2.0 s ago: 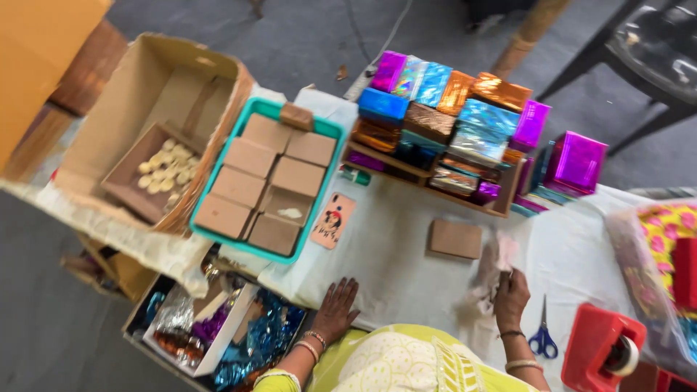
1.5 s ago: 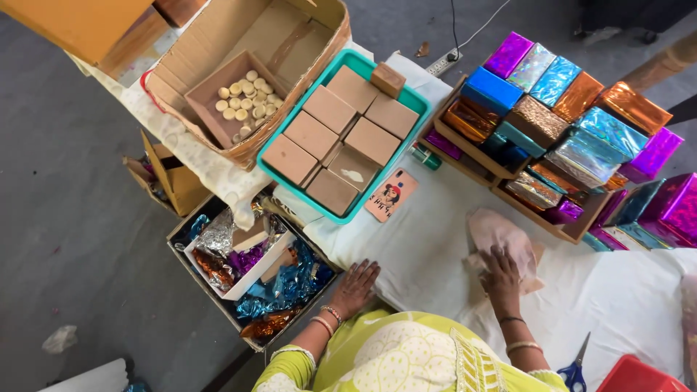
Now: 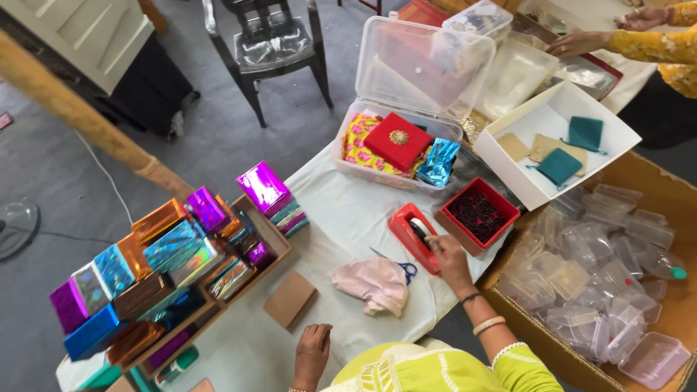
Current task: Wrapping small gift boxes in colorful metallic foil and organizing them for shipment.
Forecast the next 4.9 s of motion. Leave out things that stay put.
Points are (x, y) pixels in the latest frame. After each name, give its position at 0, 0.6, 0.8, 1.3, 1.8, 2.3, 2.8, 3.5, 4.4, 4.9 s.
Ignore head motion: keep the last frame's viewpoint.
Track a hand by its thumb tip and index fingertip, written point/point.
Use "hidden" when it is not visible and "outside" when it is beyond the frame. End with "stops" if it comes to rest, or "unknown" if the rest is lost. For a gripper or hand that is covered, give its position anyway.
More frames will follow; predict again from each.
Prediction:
pale pink cloth: (372, 284) (380, 289) (383, 283) (388, 280) stops
blue and silver foil sheet: (439, 162) (439, 162) (439, 162) (433, 166) (426, 167) (425, 161) (427, 159) (429, 161) stops
left hand: (328, 335)/(329, 328) (360, 277)/(363, 269) (367, 269)/(370, 262) (385, 230)/(385, 227) (416, 163)/(409, 164) (412, 166)/(408, 171) (411, 166)/(405, 171) (408, 159)/(412, 165) (420, 169)/(418, 165) (424, 163)/(418, 163)
right hand: (432, 245)/(427, 240) (451, 153)/(451, 145) (441, 151)/(445, 142) (435, 148)/(440, 140) (420, 146)/(421, 140) (422, 161)/(423, 165) (413, 177)/(420, 167) (424, 165)/(429, 162) (426, 164)/(431, 155) (424, 170)/(432, 162)

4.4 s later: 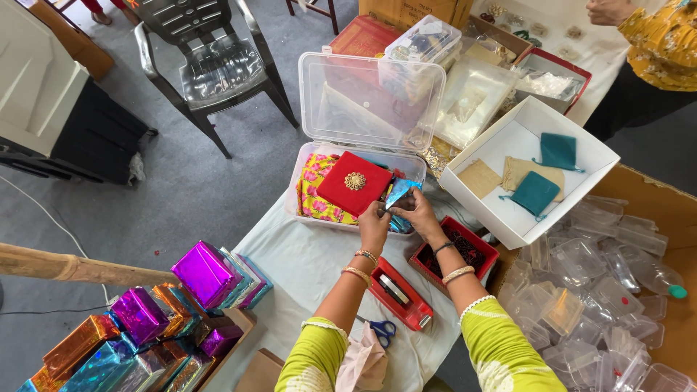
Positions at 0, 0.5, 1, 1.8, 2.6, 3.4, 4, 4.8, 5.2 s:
blue and silver foil sheet: (401, 197) (401, 196) (400, 198) (385, 211) (338, 301) (372, 272) (375, 243) stops
bunch of blue foil sheets: (401, 220) (401, 220) (401, 220) (404, 220) (405, 210) (419, 192) (407, 169) (423, 169) (408, 175)
red velvet box with gold ornament: (355, 183) (355, 183) (355, 183) (355, 183) (355, 183) (355, 183) (355, 183) (342, 167) (342, 166)
left hand: (388, 211)/(386, 207) (390, 206)/(384, 207) (392, 212)/(386, 214) (382, 242)/(377, 241) (281, 284)/(276, 275) (386, 227)/(382, 217) (386, 217)/(388, 214) (363, 197)/(354, 162) (358, 197)/(347, 163)
right hand: (393, 208)/(398, 195) (393, 211)/(400, 202) (412, 176)/(400, 176) (392, 206)/(389, 185) (399, 194)/(402, 182) (434, 203)/(418, 193) (414, 206)/(402, 180) (409, 201)/(402, 182) (378, 215)/(378, 199)

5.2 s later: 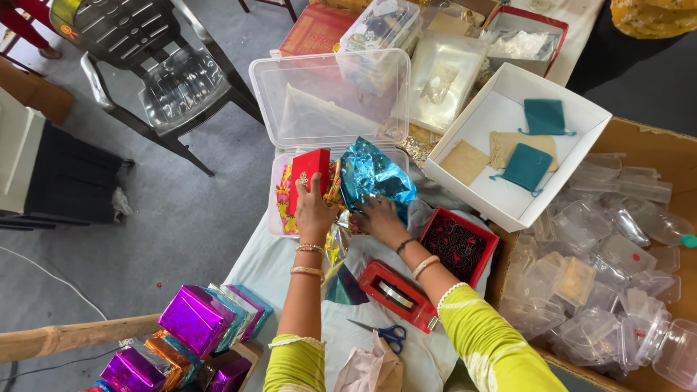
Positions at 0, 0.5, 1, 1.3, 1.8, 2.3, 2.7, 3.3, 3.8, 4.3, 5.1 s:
blue and silver foil sheet: (340, 265) (340, 265) (340, 265) (340, 265) (340, 265) (340, 265) (340, 265) (340, 265) (340, 265) outside outside
bunch of blue foil sheets: (376, 180) (373, 188) (378, 196) (377, 209) (376, 208) (392, 208) (393, 207) (392, 203) (369, 199) (383, 205) (383, 205)
red velvet box with gold ornament: (308, 180) (296, 177) (316, 194) (324, 194) (327, 192) (326, 193) stops
yellow and pink floral fabric: (288, 203) (314, 188) (290, 202) stops
left hand: (335, 206)/(316, 174) (320, 204)/(294, 179) (340, 221)/(334, 195) (352, 227)/(354, 211) (361, 228)/(358, 218) (363, 228)/(358, 219) (361, 229)/(358, 223) (361, 227)/(355, 225) (351, 227)/(347, 219) (340, 303)/(335, 295) outside
right hand: (360, 219)/(357, 202) (345, 219)/(338, 209) (352, 231)/(341, 219) (378, 195)/(376, 182) (367, 183)/(377, 171) (350, 195)/(366, 175) (350, 199)/(365, 180) (351, 202)/(364, 183) (369, 213)/(367, 191) (362, 342)/(359, 316) (330, 375)/(330, 376)

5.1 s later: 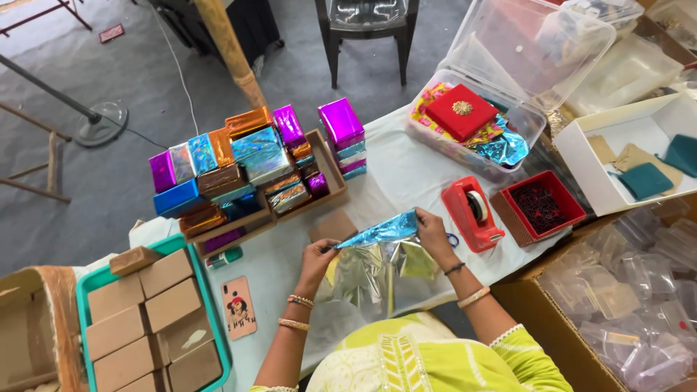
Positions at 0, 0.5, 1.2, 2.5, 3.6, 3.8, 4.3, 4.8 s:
blue and silver foil sheet: (381, 259) (369, 269) (374, 268) (345, 267) (376, 245) (356, 285) (340, 313) (349, 259)
left hand: (339, 249)/(342, 245) (314, 260)/(314, 256) (359, 241)/(353, 237) (308, 235)/(305, 240) (370, 266)/(367, 258) (358, 264)/(329, 242) (323, 283)/(328, 268) (316, 265)/(314, 270)
right hand: (412, 218)/(409, 219) (407, 220)/(407, 220) (373, 222)/(376, 221) (371, 244)/(370, 243) (366, 237)/(346, 244) (370, 237)/(346, 254) (373, 297)/(378, 311) (390, 271)/(388, 260)

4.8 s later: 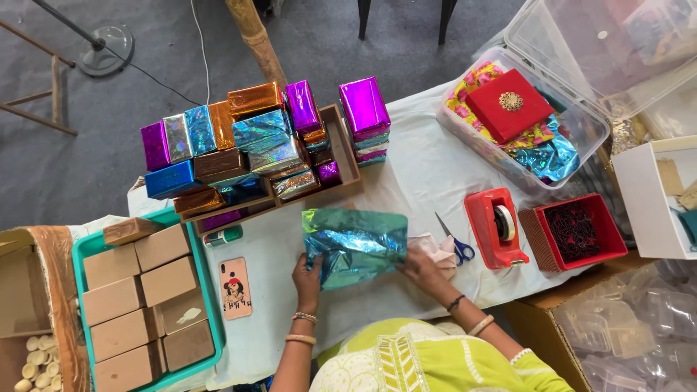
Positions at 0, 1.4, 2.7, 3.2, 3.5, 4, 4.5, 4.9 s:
blue and silver foil sheet: (355, 246) (348, 252) (357, 265) (373, 230) (375, 224) (374, 228) (366, 228) (363, 217)
small brown cardboard box: (344, 206) (344, 206) (348, 218) (417, 215) (424, 186) (360, 212) (368, 219) (368, 220)
left hand: (320, 253)/(318, 257) (320, 270)/(316, 269) (324, 276)/(320, 277) (338, 234)/(334, 235) (339, 223)/(332, 221) (337, 221)/(331, 218) (329, 221)/(325, 222) (338, 241)/(316, 230)
right hand: (397, 271)/(397, 259) (389, 243)/(394, 242) (367, 227)/(363, 217) (413, 212)/(413, 196) (431, 197)/(441, 178) (376, 227)/(363, 213) (382, 242)/(377, 226) (402, 232)/(409, 209)

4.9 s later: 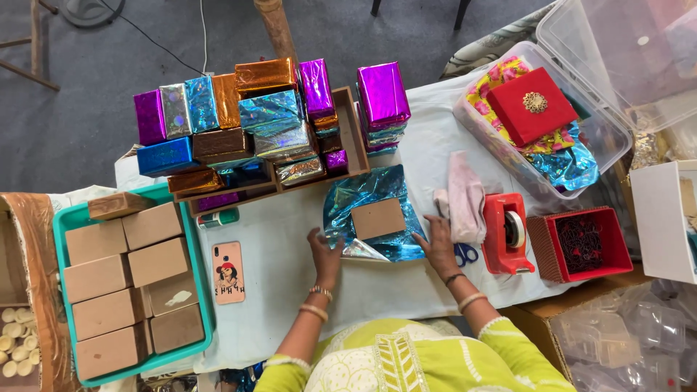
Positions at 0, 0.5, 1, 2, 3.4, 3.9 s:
blue and silver foil sheet: (370, 216) (364, 230) (364, 236) (370, 225) (367, 211) (370, 223)
small brown cardboard box: (378, 219) (378, 219) (377, 227) (378, 235) (373, 232) (372, 235)
left hand: (342, 239)/(320, 226) (342, 269)/(335, 249) (371, 252)/(370, 214) (368, 256)/(366, 219) (332, 201)/(326, 196) (345, 199)/(320, 191)
right hand: (410, 236)/(421, 214) (429, 260)/(433, 250) (406, 250)/(416, 236) (414, 264)/(422, 243) (394, 245)/(395, 218) (397, 246)/(401, 233)

